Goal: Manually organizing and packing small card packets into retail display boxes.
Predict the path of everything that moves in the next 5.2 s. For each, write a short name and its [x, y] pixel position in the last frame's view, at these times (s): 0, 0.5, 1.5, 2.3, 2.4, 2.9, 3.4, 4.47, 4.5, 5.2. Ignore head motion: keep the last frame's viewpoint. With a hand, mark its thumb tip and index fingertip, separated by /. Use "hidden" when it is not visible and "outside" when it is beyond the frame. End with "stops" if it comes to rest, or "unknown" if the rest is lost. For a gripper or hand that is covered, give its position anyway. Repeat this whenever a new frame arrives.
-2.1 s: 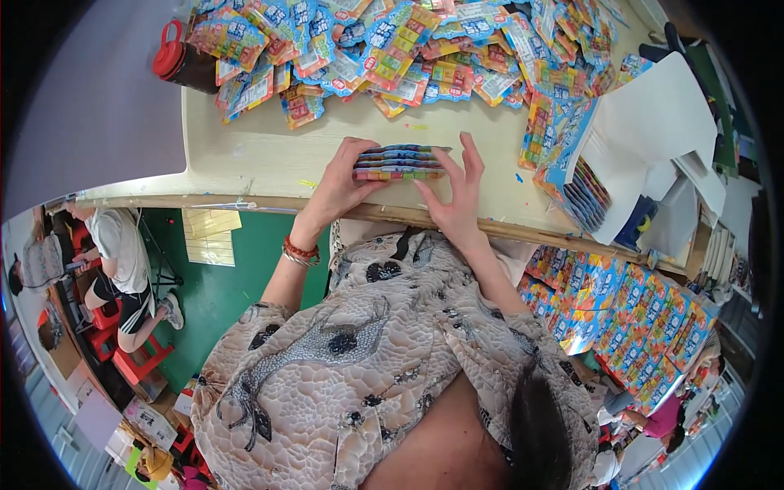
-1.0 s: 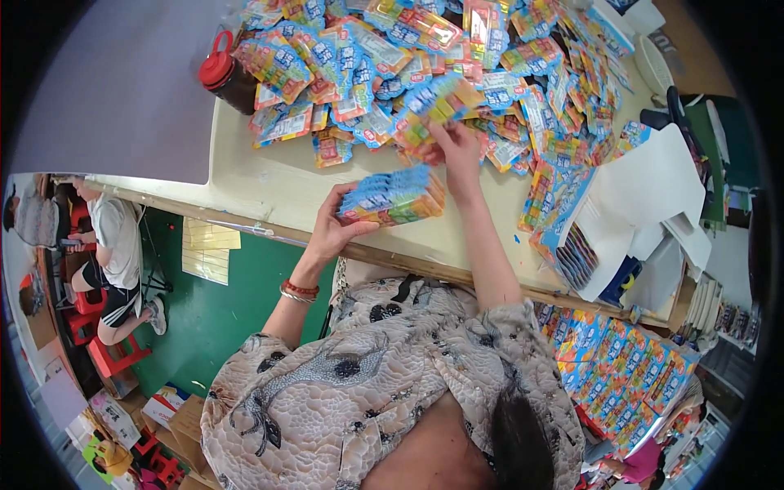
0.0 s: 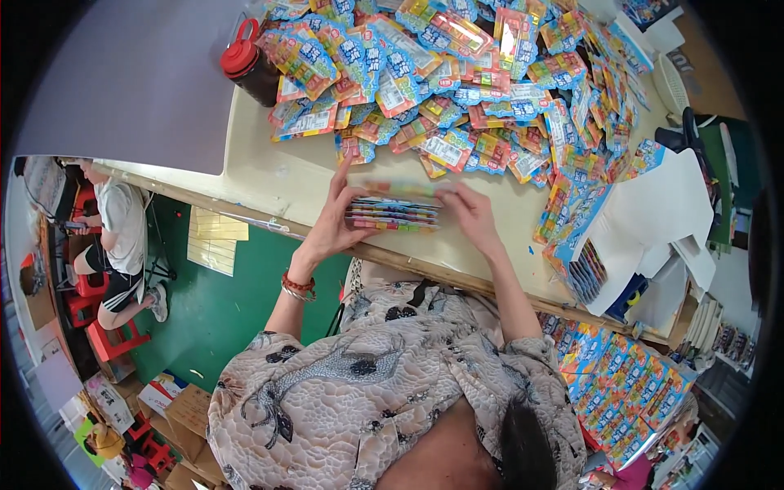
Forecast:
stack of colorful card packets: [393, 213] [396, 212] [398, 216] [407, 219] [419, 223] [441, 237] [438, 237] [444, 238] [445, 238] [474, 232]
colorful card packet: [443, 28] [443, 28] [437, 74] [433, 178] [446, 194] hidden hidden hidden hidden hidden
colorful card packet: hidden hidden [432, 130] [432, 130] [432, 130] [442, 166] [452, 197] hidden hidden hidden
left hand: [379, 227]/[370, 191] [383, 232]/[375, 190] [383, 236]/[376, 194] [386, 248]/[387, 188] [396, 251]/[404, 191] [419, 256]/[429, 198] [417, 262]/[425, 201] [422, 266]/[422, 185] [422, 268]/[423, 185] [453, 258]/[449, 174]
right hand: [446, 201]/[435, 184] [434, 99]/[405, 88] [455, 90]/[467, 70] [472, 177]/[464, 155] [480, 151]/[478, 129] [460, 166]/[421, 153] [482, 203]/[474, 195] [475, 215]/[468, 211] [477, 210]/[466, 207] [527, 245]/[525, 207]

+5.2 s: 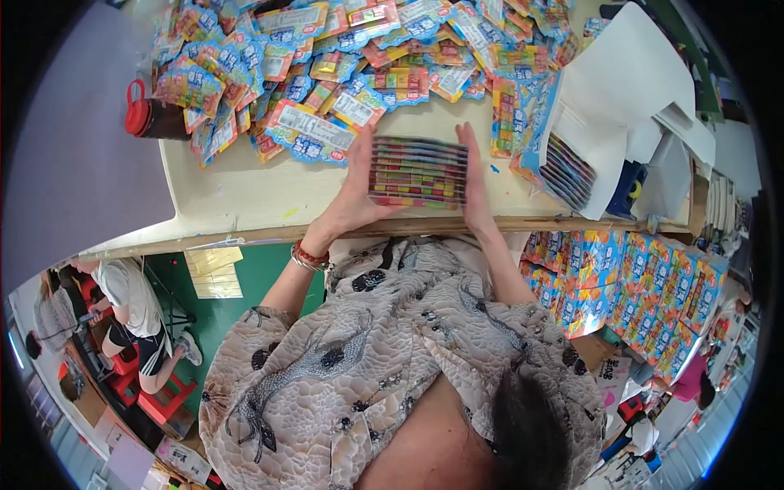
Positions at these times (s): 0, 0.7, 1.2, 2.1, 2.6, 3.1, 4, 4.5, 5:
stack of colorful card packets: [418, 171] [413, 177] [414, 176] [414, 176] [415, 174] [416, 176] [411, 177] [492, 162] [593, 125]
left hand: [409, 206]/[364, 123] [392, 209]/[367, 123] [392, 207]/[371, 124] unknown
right hand: [480, 165]/[470, 125] [489, 166]/[472, 129] [466, 179]/[462, 137] [463, 178]/[459, 141] [463, 162]/[461, 141] [464, 164]/[464, 143] [446, 212]/[436, 138] [515, 204]/[540, 138] [584, 158]/[626, 115]

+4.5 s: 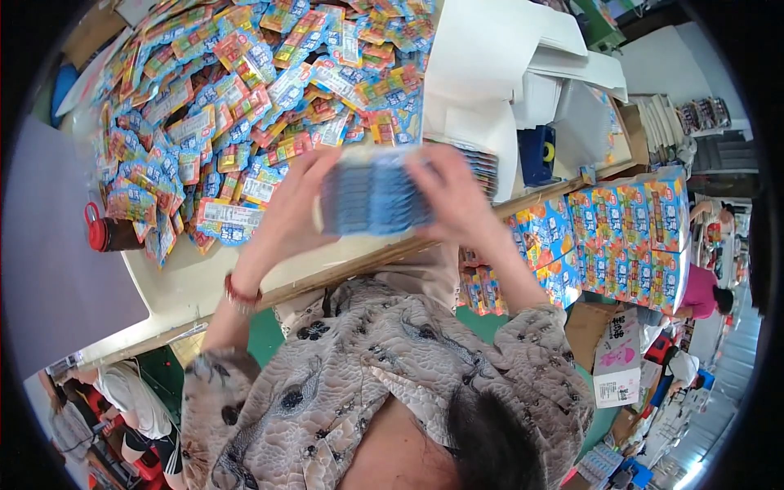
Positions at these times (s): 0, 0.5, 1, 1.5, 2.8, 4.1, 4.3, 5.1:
stack of colorful card packets: [374, 194] [473, 116] [462, 112] [461, 116] [459, 115] [454, 112] [457, 114] [404, 156]
blue printed display box with white interior: [466, 145] [466, 145] [466, 145] [466, 145] [466, 145] [462, 139] [460, 139] [384, 177]
left hand: [343, 224]/[338, 147] [440, 129]/[474, 79] [434, 130]/[454, 77] [458, 130]/[462, 80] [456, 184]/[449, 151] [456, 152]/[455, 116] [434, 145]/[418, 103] [325, 161]/[325, 146]
right hand: [421, 221]/[406, 153] [483, 150]/[503, 89] [477, 145]/[484, 90] [482, 134]/[468, 98] [480, 154]/[470, 141] [478, 98]/[473, 94] [499, 111]/[503, 102] [431, 132]/[426, 116]

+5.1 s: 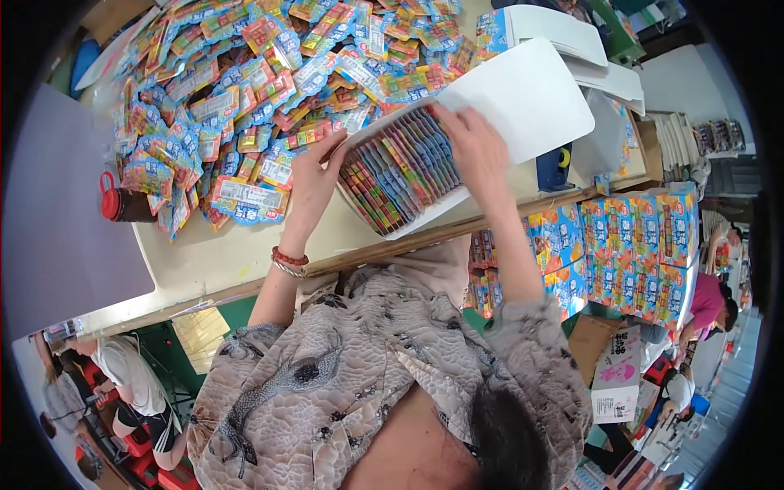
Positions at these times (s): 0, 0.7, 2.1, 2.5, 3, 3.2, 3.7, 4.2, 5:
stack of colorful card packets: [423, 149] [422, 148] [421, 157] [429, 155] [419, 152] [419, 148] [424, 151] [438, 136] [440, 146]
blue printed display box with white interior: [402, 168] [403, 170] [400, 174] [404, 172] [398, 170] [394, 164] [400, 166] [424, 157] [435, 161]
left hand: [344, 149]/[345, 134] [353, 148]/[364, 124] [360, 155]/[360, 142] [352, 161]/[358, 142] [376, 193]/[374, 164] [405, 235]/[412, 212] [392, 235]/[401, 208] [441, 229]/[450, 200] [418, 89]/[432, 87]
right hand: [450, 127]/[446, 112] [465, 133]/[462, 134] [433, 121]/[424, 111] [402, 131]/[397, 121] [449, 177]/[457, 172] [449, 201]/[456, 195] [429, 203]/[474, 174] [479, 137]/[487, 133] [488, 130]/[485, 118]

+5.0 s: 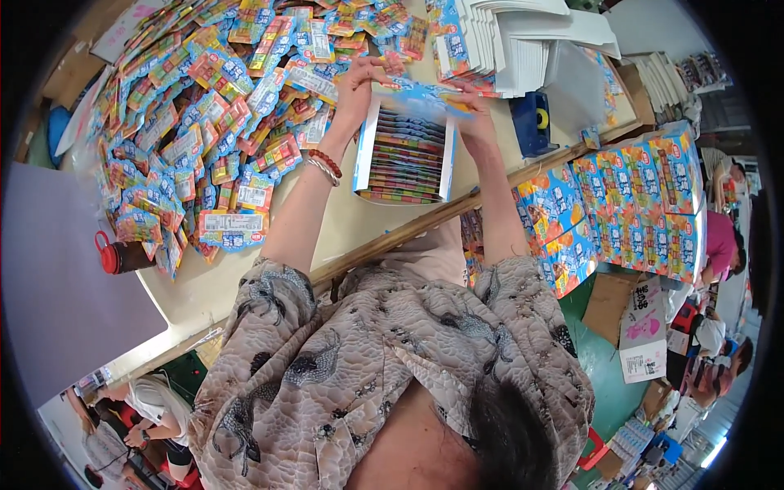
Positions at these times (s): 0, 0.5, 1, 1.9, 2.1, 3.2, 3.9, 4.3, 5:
blue printed display box with white interior: [407, 149] [411, 148] [402, 148] [402, 148] [402, 146] [430, 137] [433, 133] [432, 136] [428, 131]
left hand: [374, 81]/[387, 76] [376, 165]/[367, 121] [358, 198]/[365, 144] [366, 218]/[378, 189] [372, 208]/[392, 193] [423, 196]/[440, 183] [427, 199]/[447, 180] [436, 198]/[447, 181] [427, 194]/[447, 174]
right hand: [455, 106]/[449, 94] [443, 200]/[452, 153] [429, 213]/[441, 158] [426, 214]/[430, 192] [420, 212]/[426, 192] [561, 145]/[558, 146] [453, 188]/[449, 195] [443, 200]/[438, 199] [502, 153]/[480, 155]

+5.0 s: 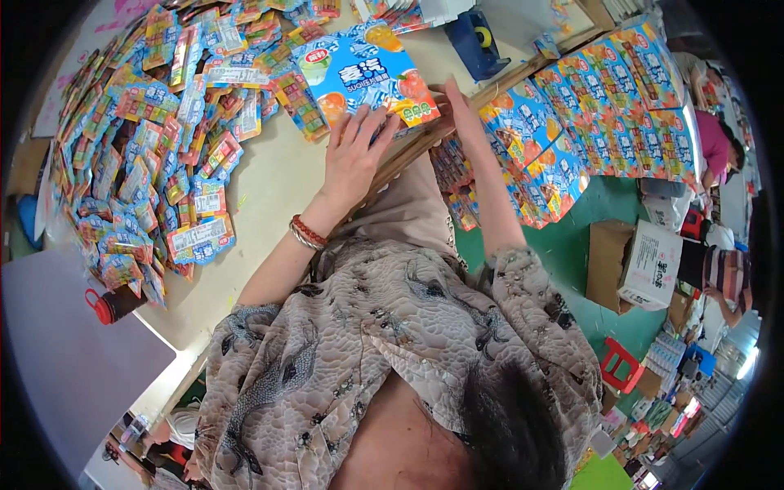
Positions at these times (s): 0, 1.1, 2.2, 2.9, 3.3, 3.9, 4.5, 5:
blue printed display box with white interior: [365, 81] [573, 271] [556, 173] [556, 173] hidden hidden hidden hidden
blue printed display box with white interior: hidden outside outside outside outside [231, 121] [282, 127] [313, 118]
left hand: [380, 144]/[393, 118] [470, 245]/[498, 226] [406, 227]/[414, 215] [394, 229]/[410, 215] [350, 206]/[356, 186] [239, 109]/[220, 120] [244, 198]/[229, 161] [284, 172]/[271, 169]
right hand: [451, 81]/[431, 91] [555, 308]/[565, 294] [489, 248]/[487, 249] [431, 21]/[433, 13] outside [299, 165]/[285, 141] [334, 47]/[338, 35] [378, 84]/[387, 81]

